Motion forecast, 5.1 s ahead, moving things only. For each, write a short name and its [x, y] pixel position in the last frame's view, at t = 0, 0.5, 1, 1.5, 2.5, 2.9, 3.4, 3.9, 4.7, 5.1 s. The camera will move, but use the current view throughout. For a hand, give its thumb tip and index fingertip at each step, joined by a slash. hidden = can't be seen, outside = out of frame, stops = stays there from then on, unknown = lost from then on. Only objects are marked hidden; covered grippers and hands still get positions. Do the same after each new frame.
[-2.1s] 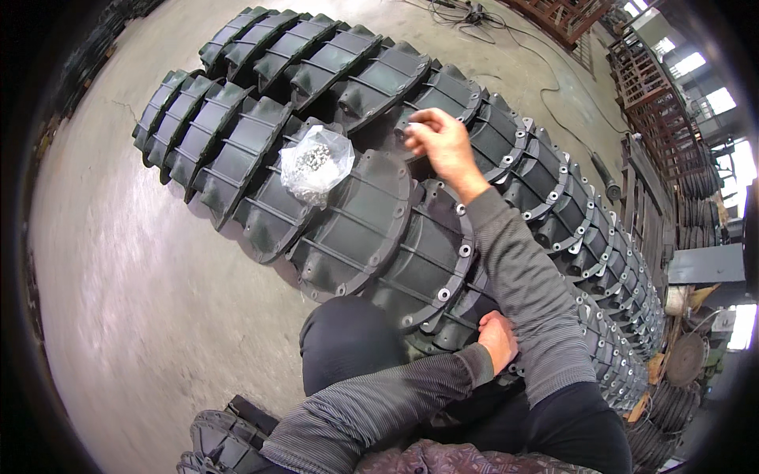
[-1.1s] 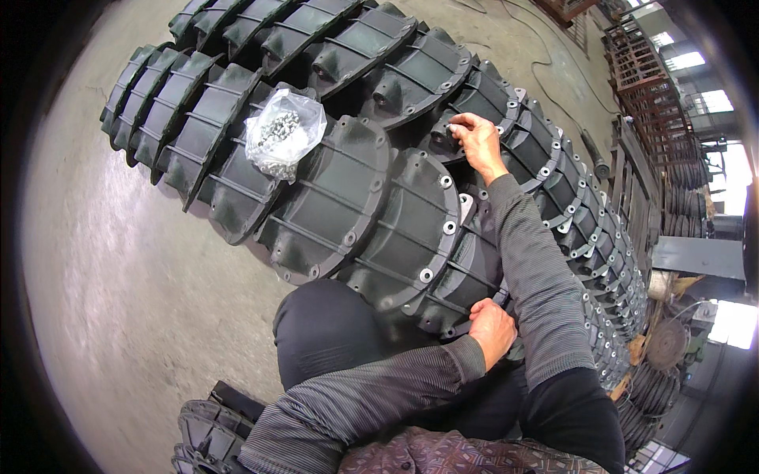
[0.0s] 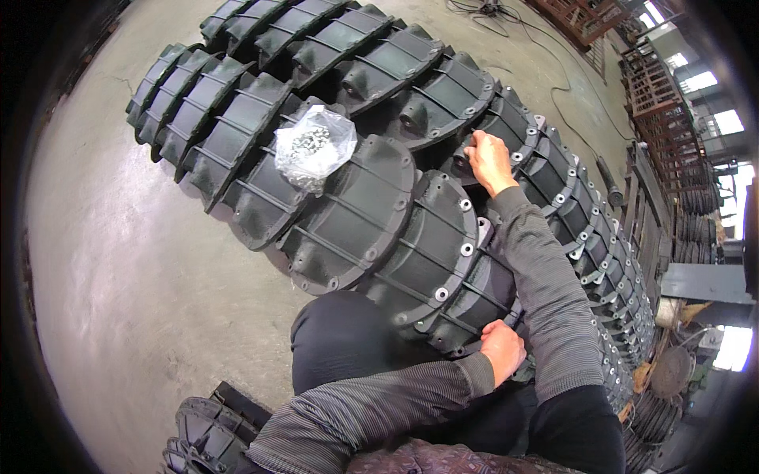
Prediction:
left hand: [500, 356]/[497, 352] [500, 357]/[498, 352] [504, 358]/[501, 352] [500, 359]/[500, 353] [493, 368]/[500, 359] [485, 362]/[493, 354] [503, 358]/[497, 359] stops
right hand: [468, 148]/[474, 144] [466, 148]/[473, 148] [468, 148]/[471, 146] [461, 144]/[475, 154] [290, 151]/[293, 151] [297, 149]/[297, 149] [516, 185]/[510, 182] [527, 190]/[522, 186] [521, 194]/[522, 188] [520, 191]/[526, 191]

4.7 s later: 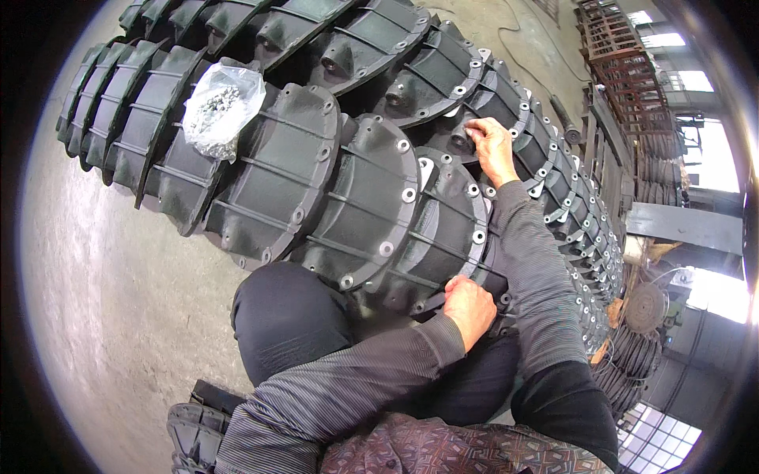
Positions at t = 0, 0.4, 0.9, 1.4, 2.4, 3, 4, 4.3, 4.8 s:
right hand: [469, 131]/[469, 125] [467, 128]/[473, 128] [461, 122]/[472, 125] [465, 129]/[472, 125] [474, 130]/[469, 125] [469, 128]/[477, 127] [464, 125]/[475, 127] [464, 126]/[477, 129] [426, 106]/[441, 108]

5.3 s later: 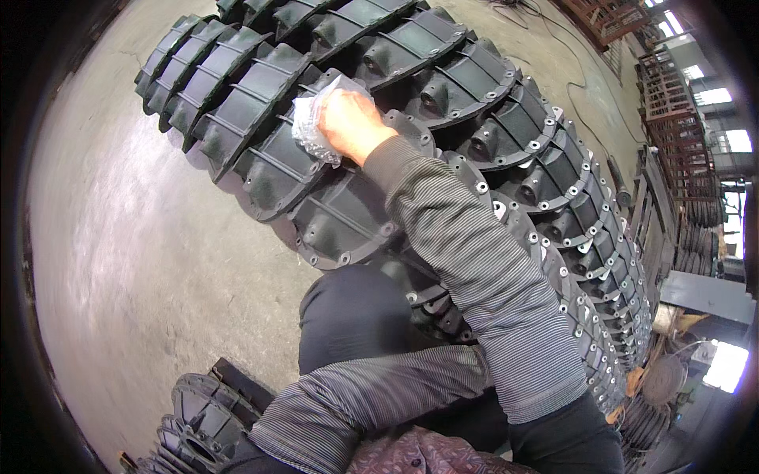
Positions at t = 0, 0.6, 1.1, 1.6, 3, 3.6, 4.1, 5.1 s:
small silver bolt: hidden [487, 125] [570, 244] [565, 226] stops
left hand: [523, 362]/[524, 350] [510, 344]/[512, 336] [521, 355]/[522, 352] [515, 361]/[514, 356] [516, 365]/[511, 362] stops
right hand: [324, 115]/[328, 118] [486, 129]/[478, 126] [573, 242]/[570, 236] [566, 225]/[563, 218] [561, 223]/[561, 219] stops

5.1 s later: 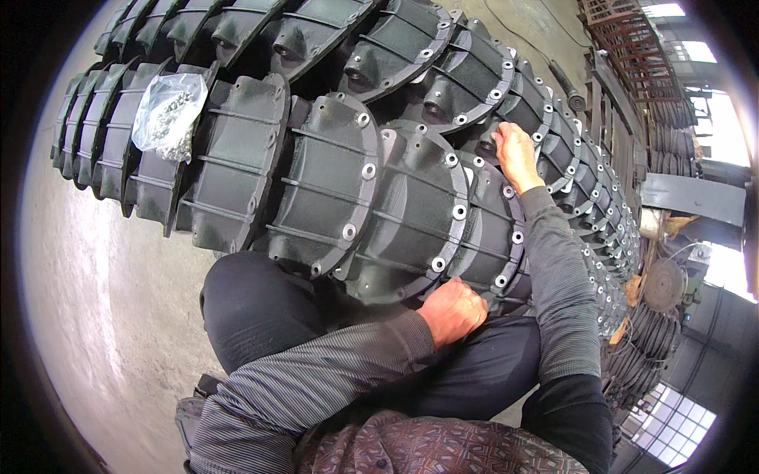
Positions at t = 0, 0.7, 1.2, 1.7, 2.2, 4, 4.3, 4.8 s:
left hand: [474, 314]/[466, 313] [475, 316]/[468, 315] [477, 315]/[469, 312] [488, 311]/[485, 307] [482, 330]/[487, 321] [467, 314]/[459, 309] [461, 312]/[461, 308] [460, 312]/[459, 306]
right hand: [494, 134]/[501, 134] [494, 133]/[502, 133] [491, 128]/[505, 139] [208, 96]/[214, 85] [182, 110]/[186, 112] [539, 173]/[541, 172] [536, 169]/[543, 171] [535, 167]/[542, 170]

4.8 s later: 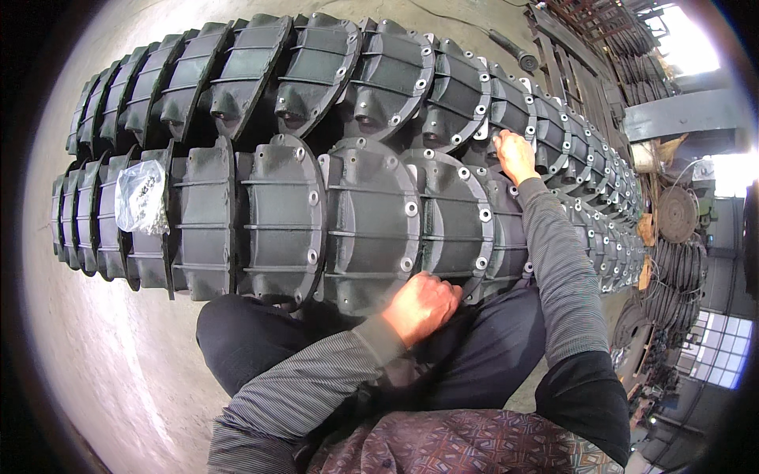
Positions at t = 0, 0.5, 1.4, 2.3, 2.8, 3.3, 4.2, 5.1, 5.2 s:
left hand: [448, 304]/[447, 299] [451, 301]/[446, 300] [449, 303]/[445, 300] [450, 303]/[445, 300] [450, 305]/[444, 301] [451, 306]/[445, 302] [397, 322]/[390, 319] [501, 393]/[505, 375] [493, 417]/[502, 404]
right hand: [495, 140]/[504, 139] [502, 143]/[504, 141] [500, 142]/[506, 141] [498, 142]/[504, 141] [496, 137]/[506, 142] [498, 140]/[505, 141] [470, 142]/[475, 150] [276, 174]/[281, 164] [203, 184]/[206, 172]

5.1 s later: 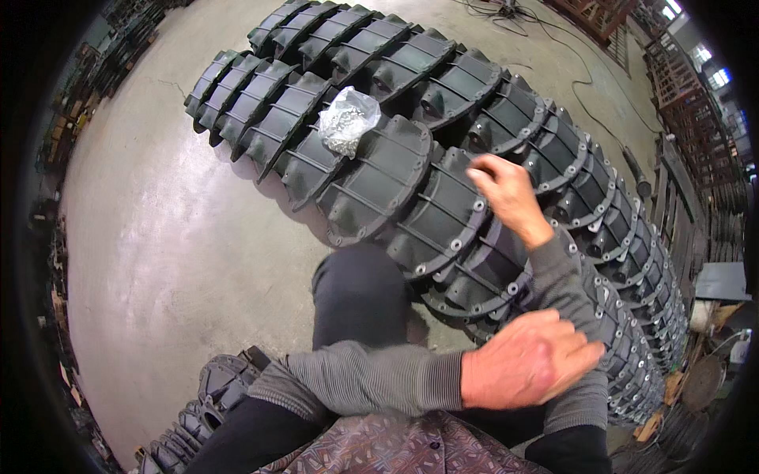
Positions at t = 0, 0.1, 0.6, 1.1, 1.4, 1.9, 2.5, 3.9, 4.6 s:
small silver bolt: hidden hidden hidden hidden hidden [616, 241] [624, 277] [623, 267] [645, 251]
left hand: [572, 370]/[584, 350] [575, 368]/[594, 343] [554, 346]/[557, 324] [495, 317]/[513, 292] [498, 291]/[513, 279] [521, 298]/[531, 286] [545, 308]/[547, 300] [561, 323]/[565, 313] [555, 335]/[563, 327]
right hand: [475, 173]/[475, 169] [417, 145]/[418, 138] [341, 127]/[341, 128] [332, 127]/[335, 125] [361, 118]/[367, 115] [618, 239]/[615, 237] [625, 276]/[625, 272] [623, 266]/[626, 268] [645, 246]/[639, 259]

